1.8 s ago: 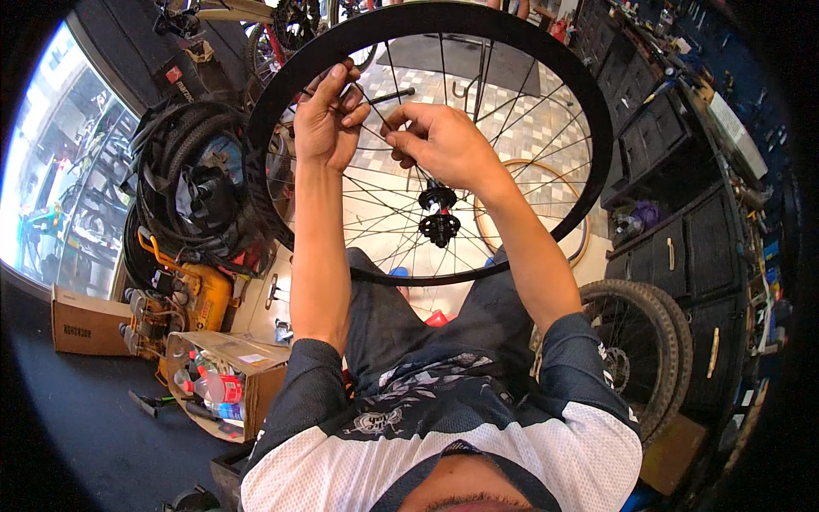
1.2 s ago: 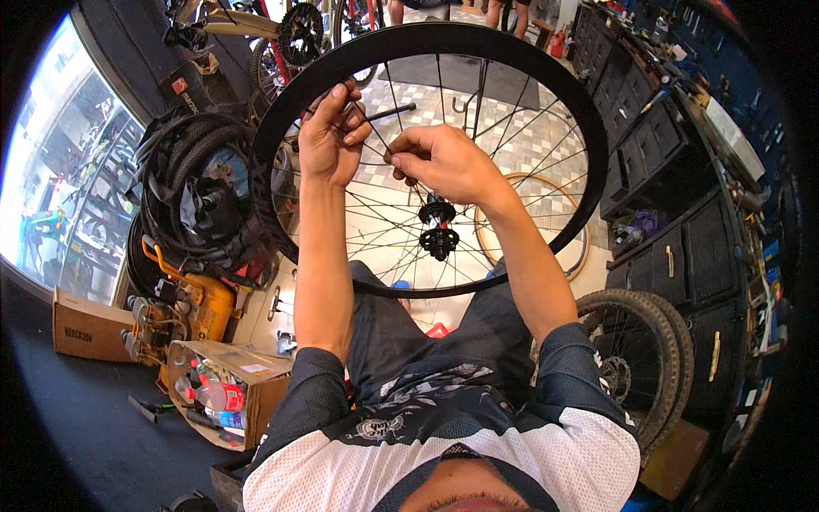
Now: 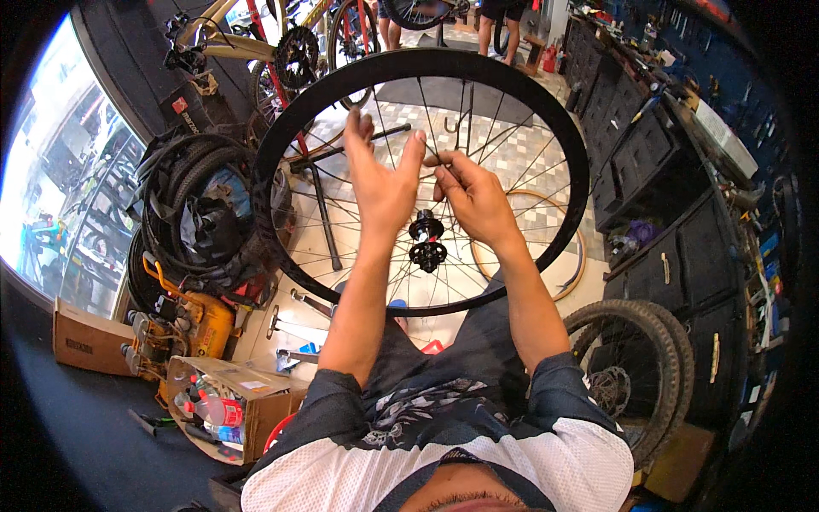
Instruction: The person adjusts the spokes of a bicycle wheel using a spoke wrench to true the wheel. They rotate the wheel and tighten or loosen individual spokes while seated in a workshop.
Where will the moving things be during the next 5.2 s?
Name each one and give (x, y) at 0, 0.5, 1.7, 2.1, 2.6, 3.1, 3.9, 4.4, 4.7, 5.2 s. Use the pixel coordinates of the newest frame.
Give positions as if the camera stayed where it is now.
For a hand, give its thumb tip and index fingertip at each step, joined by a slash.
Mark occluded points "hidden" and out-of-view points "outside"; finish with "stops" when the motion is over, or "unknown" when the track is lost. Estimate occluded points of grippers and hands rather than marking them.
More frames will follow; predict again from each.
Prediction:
thin black spoke-like tool: (445, 166) hidden hidden hidden hidden hidden hidden hidden (431, 298) (433, 299)
left hand: (421, 137)/(364, 111) (415, 90)/(423, 92) (416, 88)/(428, 93) (419, 89)/(430, 92) (403, 114)/(411, 112) (368, 221)/(363, 208) (402, 235)/(388, 204) (396, 197)/(409, 207) (402, 204)/(409, 206) (405, 206)/(411, 207)
right hand: (438, 174)/(431, 167) (437, 181)/(447, 179) (427, 188)/(433, 183) (429, 195)/(423, 186) (559, 126)/(543, 129) (552, 83)/(556, 101) (549, 77)/(547, 87) (475, 264)/(470, 208) (446, 310)/(436, 263) (439, 309)/(434, 266)

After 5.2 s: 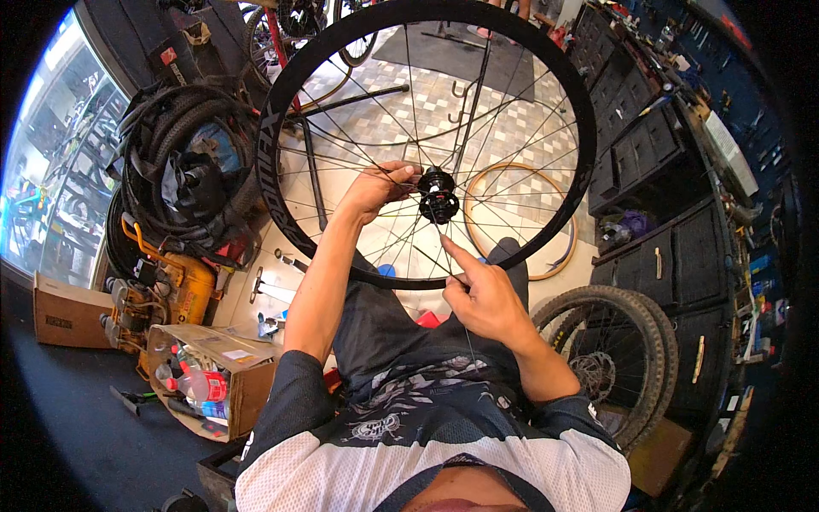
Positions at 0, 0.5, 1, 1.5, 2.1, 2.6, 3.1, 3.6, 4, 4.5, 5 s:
thin black spoke-like tool: (445, 273) (463, 272) (450, 257) (449, 258) hidden hidden hidden hidden hidden hidden hidden
left hand: (414, 168)/(419, 170) (414, 171)/(421, 171) (415, 178)/(423, 174) (410, 172)/(418, 167) (410, 171)/(417, 163) (408, 173)/(420, 166) (409, 174)/(419, 167) (393, 166)/(399, 154) (391, 163)/(400, 153) (395, 162)/(401, 160) (381, 177)/(384, 168)
right hand: (452, 285)/(448, 237) (460, 287)/(456, 242) (442, 249)/(439, 223) (444, 258)/(442, 230) (438, 247)/(438, 222) (433, 274)/(437, 248) (430, 217)/(440, 204) (415, 193)/(424, 173) (381, 153)/(390, 128) (355, 120)/(342, 95) (430, 104)/(434, 93)

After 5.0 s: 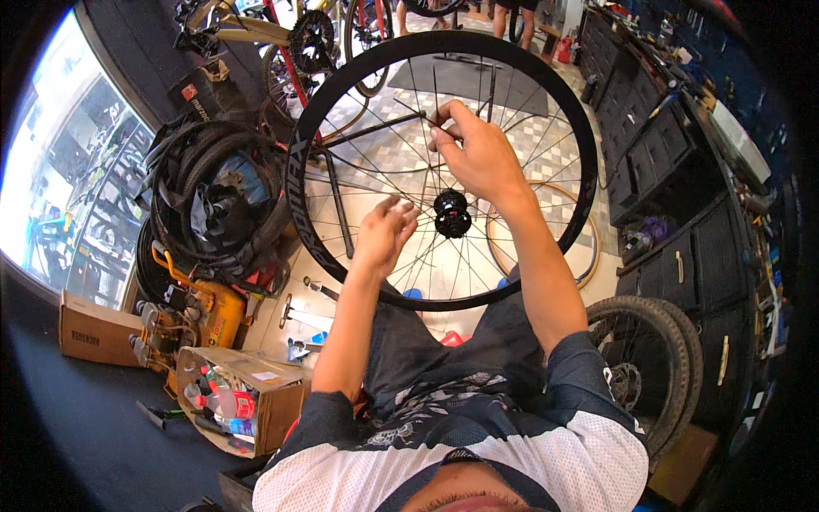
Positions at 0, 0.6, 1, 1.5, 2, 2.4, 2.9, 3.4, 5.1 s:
black bicycle wheel with deep rim: (449, 202) (451, 206) (444, 214) (450, 226) (452, 225) (453, 225) (453, 225) (450, 226) (450, 208)
thin black spoke-like tool: hidden hidden hidden (478, 174) (478, 182) (475, 188) (474, 190) (464, 200) (441, 320)
left hand: (399, 204)/(402, 196) (434, 215)/(434, 207) (406, 224)/(410, 217) (408, 235)/(409, 232) (412, 231)/(415, 225) (413, 232)/(418, 223) (415, 231)/(419, 224) (430, 239)/(417, 225) (437, 227)/(430, 205)
right hand: (435, 134)/(439, 123) (576, 188)/(566, 159) (631, 183)/(625, 170) (491, 173)/(478, 173) (485, 191)/(472, 191) (481, 199)/(467, 198) (484, 199)/(471, 198) (464, 219)/(450, 206) (452, 324)/(433, 322)

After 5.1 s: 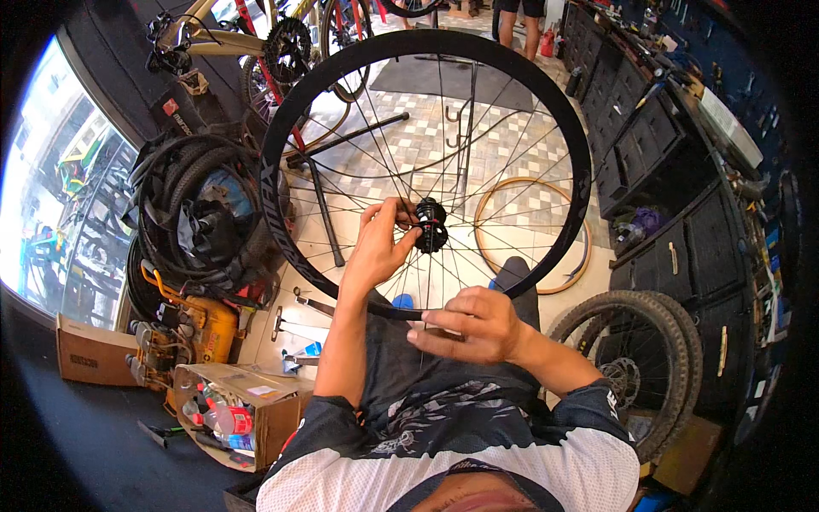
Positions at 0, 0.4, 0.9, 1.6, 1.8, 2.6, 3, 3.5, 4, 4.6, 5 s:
black bicycle wheel with deep rim: (430, 211) (430, 207) (427, 218) (429, 226) (431, 227) (428, 228) stops
thin black spoke-like tool: (424, 330) hidden hidden (443, 160) (434, 159) (412, 156) (409, 157) (405, 156) (403, 157) (398, 157) (395, 148)
left hand: (417, 232)/(409, 209) (418, 228)/(410, 207) (411, 226)/(408, 199) (338, 55)/(359, 59) (350, 55)/(376, 68) (364, 85)/(367, 83) (362, 89)/(369, 88) (360, 88)/(370, 89) stops
right hand: (435, 333)/(415, 333) (539, 145)/(533, 139) (390, 175)/(392, 164) (410, 168)/(413, 170) (406, 166)/(418, 161) (406, 171)/(399, 118) (404, 173)/(397, 123) (405, 175)/(396, 122) (404, 176)/(397, 122) (403, 179)/(395, 127) (399, 172)/(394, 120)

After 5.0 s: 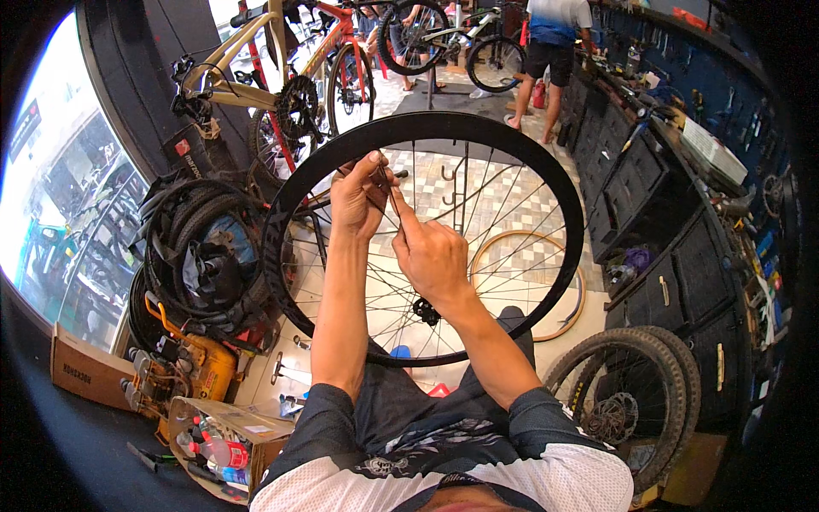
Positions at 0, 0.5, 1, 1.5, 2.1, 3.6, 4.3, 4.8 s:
thin black spoke-like tool: (397, 214) (396, 213) (396, 211) (396, 210) (395, 210) (405, 212) (425, 220) (436, 223)
left hand: (365, 156)/(379, 157) (372, 157)/(376, 155) (372, 154)/(372, 151) (371, 153)/(378, 151) (369, 154)/(374, 149) (367, 156)/(374, 150) (383, 203)/(347, 179) (449, 126)/(424, 131)
right hand: (400, 236)/(397, 190) (401, 234)/(397, 190) (401, 229)/(397, 187) (402, 229)/(397, 186) (398, 227)/(394, 186) (400, 223)/(400, 190) (410, 225)/(416, 219) (428, 229)/(428, 234)

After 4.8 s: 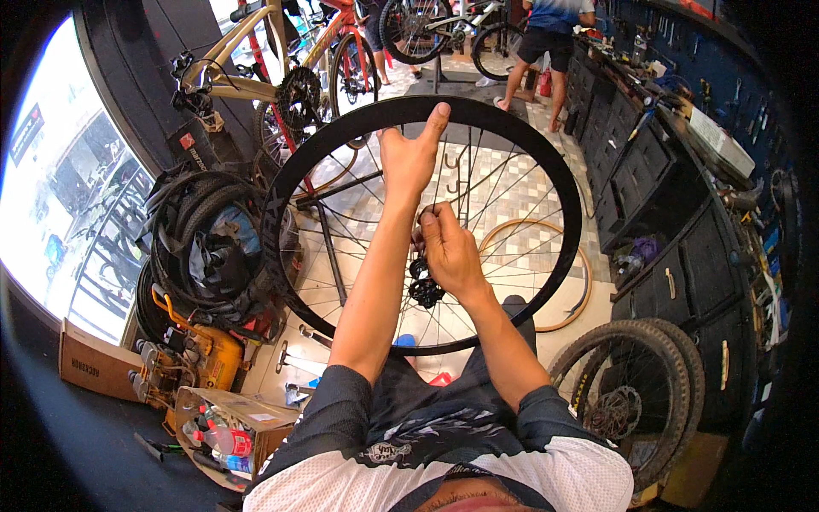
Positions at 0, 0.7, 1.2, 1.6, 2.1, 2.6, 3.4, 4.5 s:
left hand: (444, 112)/(420, 118) (440, 124)/(442, 127) (446, 129)/(447, 134) (447, 132)/(448, 136) (450, 133)/(452, 135) (445, 133)/(451, 134) (444, 129)/(449, 132) (451, 129)/(447, 129)
right hand: (424, 216)/(425, 221) (436, 215)/(451, 173) (446, 222)/(454, 179) (444, 224)/(452, 183) (440, 222)/(452, 178) (440, 223)/(450, 180) (435, 214)/(448, 174) (432, 210)/(446, 170)

